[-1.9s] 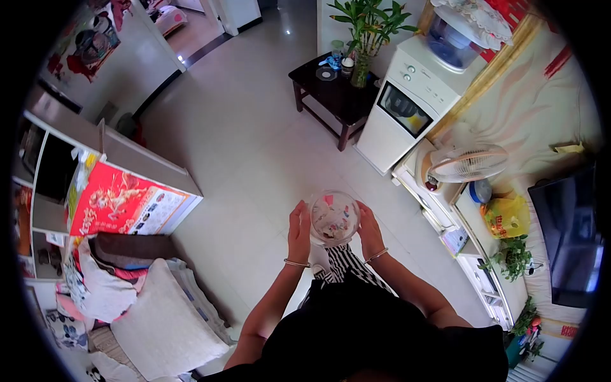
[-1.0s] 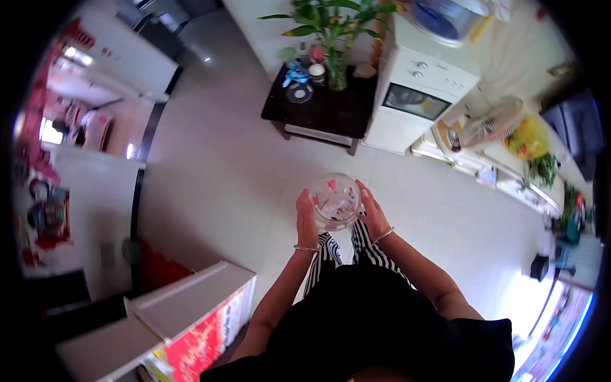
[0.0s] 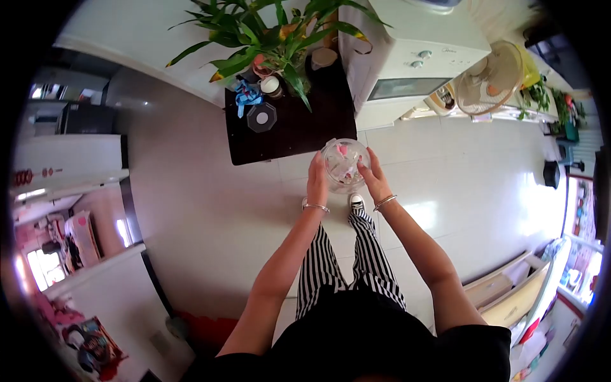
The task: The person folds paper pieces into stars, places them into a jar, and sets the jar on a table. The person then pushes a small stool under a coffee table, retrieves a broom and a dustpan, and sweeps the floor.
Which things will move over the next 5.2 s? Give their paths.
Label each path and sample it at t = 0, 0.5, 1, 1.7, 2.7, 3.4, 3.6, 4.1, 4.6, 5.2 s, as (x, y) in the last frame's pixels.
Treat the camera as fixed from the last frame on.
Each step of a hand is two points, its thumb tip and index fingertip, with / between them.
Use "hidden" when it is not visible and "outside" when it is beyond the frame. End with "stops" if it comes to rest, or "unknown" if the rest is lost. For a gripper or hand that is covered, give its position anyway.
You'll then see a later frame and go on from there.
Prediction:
clear glass jar of paper stars: (345, 162) (335, 124) (333, 95) (331, 86) stops
clear octagonal lid with white center: (262, 117) (262, 117) (262, 117) (262, 117) (263, 116) (320, 98) (330, 84) (328, 77) stops
left hand: (317, 160)/(316, 154) (314, 119)/(317, 119) (317, 87)/(317, 87) (307, 100)/(307, 99) (249, 125)/(247, 125) (301, 100)/(301, 100) (313, 85)/(312, 85) (316, 80)/(317, 82) (316, 88)/(318, 90) (334, 182)/(340, 182)
right hand: (358, 164)/(367, 149) (344, 122)/(353, 115) (348, 86)/(350, 85) (350, 100)/(343, 105) (269, 111)/(278, 110) (337, 106)/(339, 104) (344, 92)/(349, 89) (339, 84)/(347, 81) (344, 94)/(343, 93) (372, 190)/(356, 183)

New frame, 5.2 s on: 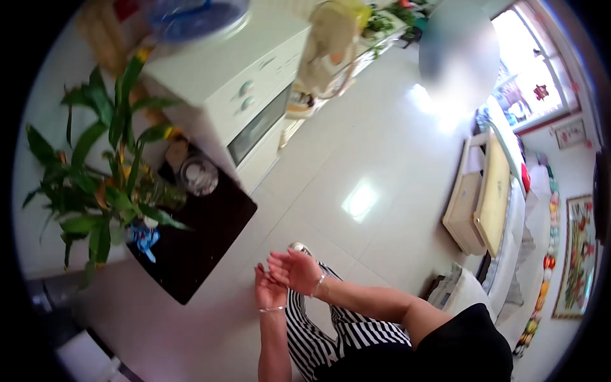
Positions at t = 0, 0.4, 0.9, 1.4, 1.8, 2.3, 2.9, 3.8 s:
left hand: (257, 269)/(261, 264) (347, 293)/(345, 287) (443, 255)/(443, 259) (487, 169)/(491, 173) (498, 119)/(503, 133) (497, 90)/(500, 99) (481, 58)/(487, 68) (485, 58)/(483, 57)
right hand: (289, 250)/(273, 255) (385, 276)/(366, 274) (471, 240)/(462, 237) (507, 207)/(499, 200) (521, 175)/(516, 164) (516, 131)/(512, 123) (503, 87)/(498, 79) (490, 63)/(486, 57)

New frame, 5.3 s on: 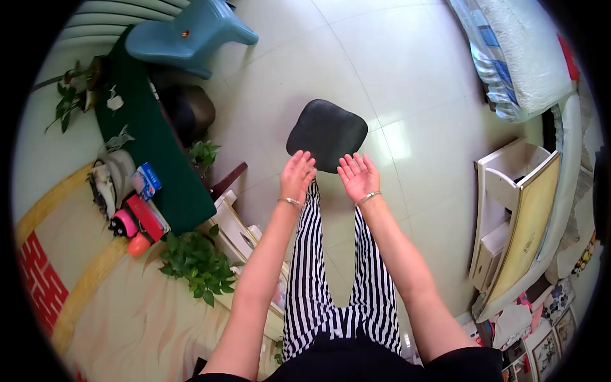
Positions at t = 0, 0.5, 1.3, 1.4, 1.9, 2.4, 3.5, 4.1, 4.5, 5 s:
small black cushioned stool: (327, 135) (329, 136) (347, 174) (352, 182) (385, 259) (437, 311) (480, 251) (481, 229) (481, 228) hidden
left hand: (301, 159)/(301, 152) (300, 111)/(294, 115) (318, 156)/(307, 159) (318, 166)/(309, 170) (371, 261)/(361, 260) (453, 321)/(444, 320) (502, 242)/(495, 240) (502, 205)/(497, 203) (497, 218)/(492, 217) (502, 212)/(499, 212)
right hand: (366, 154)/(353, 153) (352, 133)/(361, 146) (381, 180)/(380, 183) (394, 192)/(391, 195) (438, 302)/(430, 301) (460, 339)/(457, 336) (490, 269)/(488, 269) (501, 244)/(498, 241) (496, 241)/(493, 239) (500, 240)/(499, 237)

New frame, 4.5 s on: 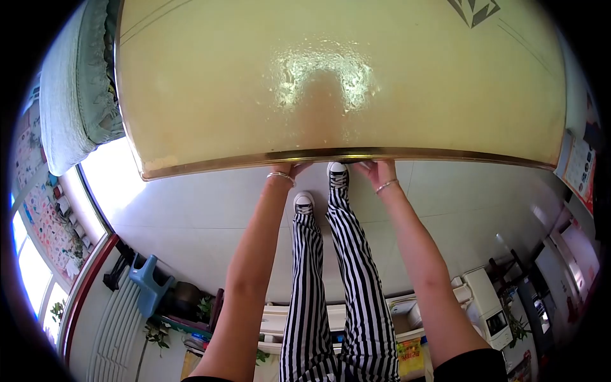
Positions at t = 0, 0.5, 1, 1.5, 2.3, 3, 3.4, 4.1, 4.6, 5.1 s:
small black cushioned stool: (327, 160) hidden hidden hidden (341, 108) (341, 108) (341, 108) hidden hidden hidden
left hand: (293, 138)/(297, 141) (285, 111)/(295, 110) (300, 196)/(312, 187) outside unknown
right hand: (373, 141)/(369, 139) (394, 106)/(386, 104) (375, 183)/(363, 173) outside unknown

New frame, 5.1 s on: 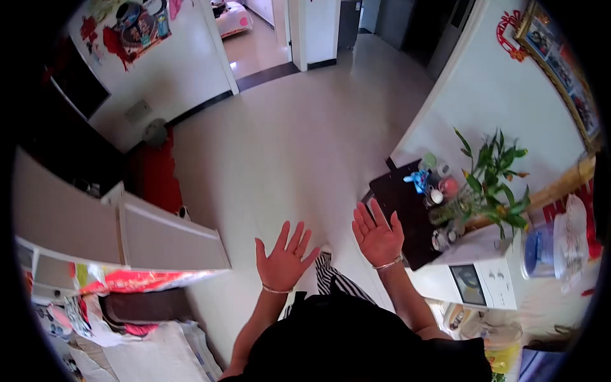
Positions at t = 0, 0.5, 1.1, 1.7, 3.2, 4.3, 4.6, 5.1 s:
left hand: (259, 238)/(291, 221) (271, 103)/(290, 95) (334, 27)/(348, 27) (348, 15)/(357, 17) (404, 7)/(408, 7) (426, 13)/(429, 14) (430, 19)/(433, 19) (438, 29)/(441, 30)
right hand: (395, 212)/(374, 199) (369, 75)/(354, 71) (391, 43)/(383, 40) (394, 18)/(388, 17) (421, 13)/(419, 11) (435, 19)/(433, 18) (439, 26)/(437, 25) (449, 35)/(448, 36)

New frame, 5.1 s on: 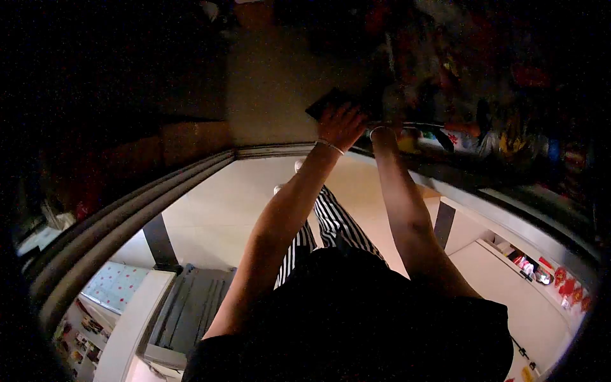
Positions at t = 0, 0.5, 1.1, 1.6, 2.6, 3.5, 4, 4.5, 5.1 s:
broom with orange handle: (418, 125) (395, 114) (368, 122) (311, 200) (343, 346) outside outside outside (417, 381)
green long-handled dustpan: (330, 104) (334, 98) (296, 150) (273, 218) (348, 355) outside outside outside (421, 380)
left hand: (326, 106)/(345, 100) (318, 117)/(336, 111) (310, 190)/(323, 185) (310, 210)/(308, 200) (365, 357)/(350, 353) outside/(378, 381) outside (404, 381)/(407, 380) (419, 380)/(421, 377)
right hand: (396, 99)/(384, 96) (376, 89)/(383, 93) (352, 135)/(370, 134) (301, 231)/(301, 218) (359, 348)/(345, 352) outside outside outside outside

